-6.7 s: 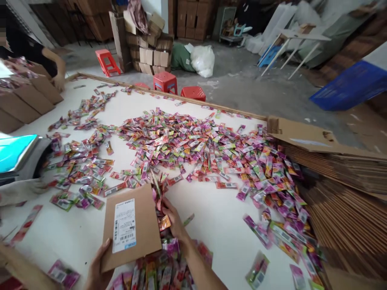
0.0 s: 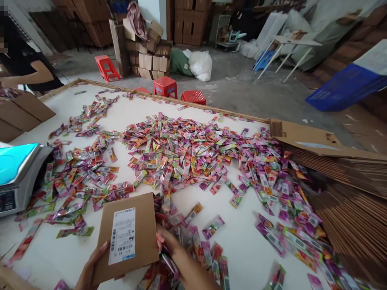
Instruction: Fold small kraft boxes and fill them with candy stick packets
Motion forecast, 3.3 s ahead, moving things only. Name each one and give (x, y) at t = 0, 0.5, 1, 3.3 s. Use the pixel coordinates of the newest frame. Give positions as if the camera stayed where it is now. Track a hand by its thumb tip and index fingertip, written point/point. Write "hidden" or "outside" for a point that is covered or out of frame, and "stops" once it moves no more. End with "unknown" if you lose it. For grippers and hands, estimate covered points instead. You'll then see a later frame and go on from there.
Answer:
bunch of candy stick packets: hidden (175, 182) (167, 212) hidden
left hand: (112, 240)/(114, 238) (113, 240)/(115, 237) (112, 241)/(114, 237) outside

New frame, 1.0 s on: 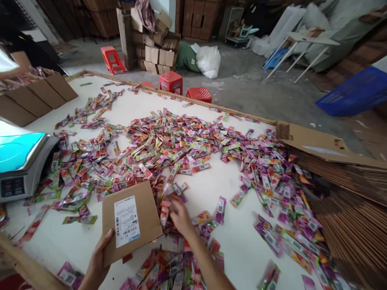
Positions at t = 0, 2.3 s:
left hand: (114, 231)/(116, 228) outside

